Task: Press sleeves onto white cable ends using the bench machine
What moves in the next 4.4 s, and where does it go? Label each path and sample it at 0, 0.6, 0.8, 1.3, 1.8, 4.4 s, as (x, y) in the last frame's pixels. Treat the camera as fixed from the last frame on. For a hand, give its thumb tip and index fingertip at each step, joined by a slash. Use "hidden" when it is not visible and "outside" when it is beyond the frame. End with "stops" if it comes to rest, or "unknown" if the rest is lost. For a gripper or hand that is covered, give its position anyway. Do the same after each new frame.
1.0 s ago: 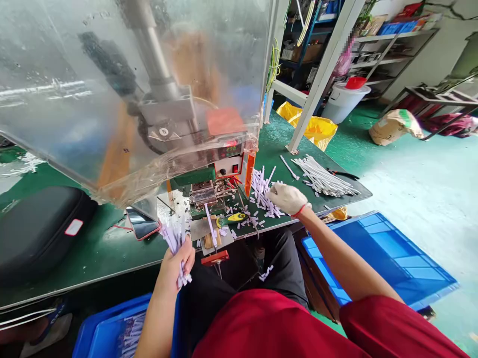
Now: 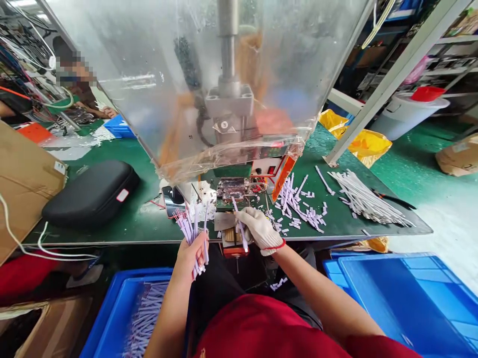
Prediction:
bundle of white cables: (191, 239) (190, 240) (191, 238) (195, 239) (217, 248) hidden
short white cable: (205, 234) (205, 236) (208, 232) (212, 231) (230, 251) hidden
short white cable: (240, 224) (236, 219) (236, 222) (243, 232) (257, 233) (320, 183)
left hand: (207, 230)/(206, 240) (206, 234)/(207, 249) (208, 236)/(207, 252) (212, 237)/(212, 245) (231, 253)/(224, 271) (219, 248)/(216, 241)
right hand: (236, 213)/(241, 222) (232, 207)/(236, 215) (232, 206)/(237, 214) (235, 219)/(239, 226) (241, 221)/(245, 232) (293, 199)/(295, 202)

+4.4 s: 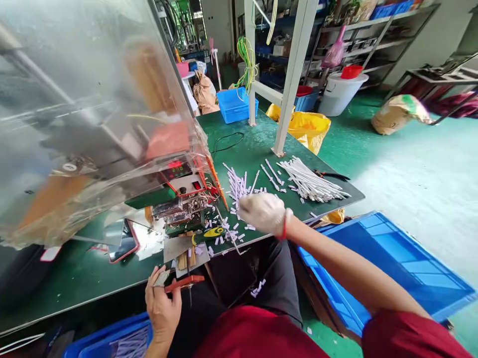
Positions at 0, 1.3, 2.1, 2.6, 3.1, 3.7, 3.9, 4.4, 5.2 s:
short white cable: hidden (182, 246) (180, 248) (180, 249) (177, 248) (145, 285) (146, 289) (149, 289) (175, 312)
short white cable: hidden hidden hidden hidden hidden (190, 255) (178, 250) (179, 246) (179, 246)
left hand: (176, 279)/(171, 272) (167, 281)/(169, 271) (159, 262)/(163, 254) (179, 240)/(182, 242) (181, 237)/(180, 245) (146, 274)/(152, 281) (147, 275)/(151, 284) (150, 275)/(154, 286) (155, 338)/(159, 322)
right hand: (238, 204)/(244, 204) (174, 233)/(182, 240) (174, 229)/(180, 238) (242, 190)/(245, 191) unknown

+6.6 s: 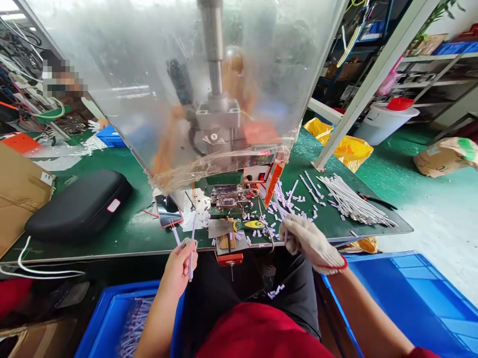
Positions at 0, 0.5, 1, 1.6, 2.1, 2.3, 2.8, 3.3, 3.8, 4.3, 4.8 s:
short white cable: (178, 242) (192, 253) (214, 261) (177, 261) (178, 256) (181, 254) (201, 270) (203, 236) (205, 218) (175, 242) (169, 247)
short white cable: (192, 249) (210, 252) (237, 256) (194, 263) (196, 260) (197, 263) (228, 274) hidden hidden hidden hidden
short white cable: (285, 224) (285, 264) (234, 252) (229, 227) (229, 227) (229, 228) (230, 227) (230, 227) (223, 227) (197, 245) (189, 251)
short white cable: hidden hidden hidden hidden hidden hidden hidden hidden (293, 214) (230, 230) (227, 225)
left hand: (196, 241)/(193, 253) (214, 254)/(218, 249) (237, 262)/(240, 264) (198, 251)/(199, 259) (199, 251)/(200, 258) (203, 251)/(202, 258) (214, 277)/(211, 274) (219, 227)/(214, 236) (226, 220)/(214, 232) (195, 237)/(198, 232) (193, 240)/(196, 244)
right hand: (281, 220)/(282, 233) (276, 253)/(272, 255) (229, 237)/(238, 248) (226, 216)/(229, 224) (226, 215)/(228, 223) (227, 214)/(229, 222) (247, 260)/(253, 273) (286, 210)/(287, 211) (290, 211)/(289, 214) (227, 217)/(232, 228) (225, 214)/(228, 223)

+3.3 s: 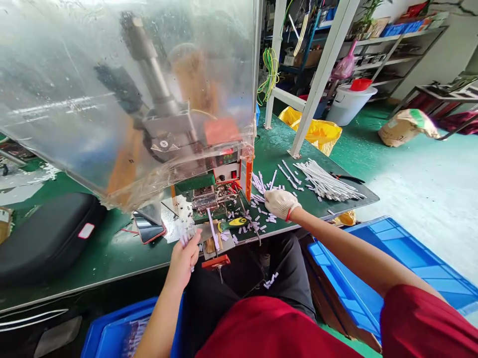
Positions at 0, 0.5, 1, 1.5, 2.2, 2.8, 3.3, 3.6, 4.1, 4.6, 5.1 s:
short white cable: (184, 245) (184, 226) (153, 258) (148, 265) hidden hidden hidden hidden hidden hidden hidden
short white cable: (213, 230) (204, 231) (178, 255) (171, 264) (195, 257) hidden hidden hidden hidden hidden hidden
short white cable: hidden (270, 205) (212, 233) (209, 228) (206, 226) (206, 226) (209, 232) (211, 237) (168, 259) hidden hidden
small bundle of white cables: hidden hidden hidden hidden (177, 258) (178, 244) (187, 247) (193, 249) (153, 276) (165, 270) (167, 268)
left hand: (200, 232)/(198, 242) (206, 224)/(196, 238) (175, 248)/(179, 242) (173, 251)/(178, 255) (194, 260)/(188, 269) (191, 237)/(191, 240) unknown
right hand: (267, 201)/(269, 202) (268, 203)/(268, 206) (207, 220)/(214, 230) (205, 217)/(210, 226) (203, 243)/(207, 239) (252, 244)/(251, 252) (240, 242)/(238, 249) (224, 232)/(222, 231) (252, 227)/(256, 237) (282, 203)/(277, 199) (281, 205)/(278, 203)

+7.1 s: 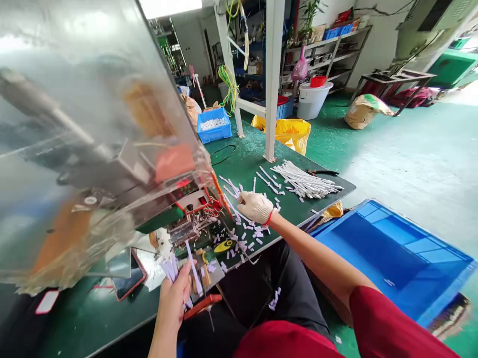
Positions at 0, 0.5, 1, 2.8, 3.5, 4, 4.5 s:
small bundle of white cables: (173, 274) (158, 287) (140, 301) (146, 345) (146, 329) (144, 333) (140, 325)
short white cable: (193, 267) (193, 267) (165, 290) (169, 319) (171, 312) (170, 313) (174, 294)
short white cable: hidden hidden (243, 207) (188, 296) (194, 268) (193, 264) (191, 271)
right hand: (238, 209)/(239, 207) (248, 201)/(246, 200) (242, 218)/(245, 223) (171, 276)/(179, 268) (186, 256)/(195, 264) (187, 252)/(194, 261) (186, 253)/(195, 257)

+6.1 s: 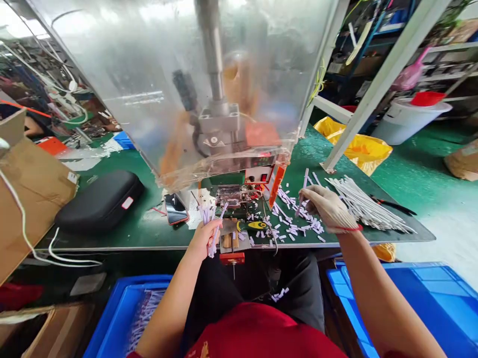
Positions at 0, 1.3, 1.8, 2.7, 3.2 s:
small bundle of white cables: (207, 221) (200, 238) (192, 236) (196, 238) (188, 249)
short white cable: (305, 184) (231, 225) (231, 225) (208, 237) (202, 243)
short white cable: hidden hidden (284, 213) (290, 212) (239, 227)
left hand: (222, 220)/(219, 228) (217, 240)/(210, 249) (206, 229)/(204, 231) (212, 229)/(210, 237) (205, 238)/(204, 247)
right hand: (300, 190)/(300, 197) (230, 220)/(232, 222) (287, 213)/(282, 212) (298, 217)/(296, 222) (234, 218)/(238, 235)

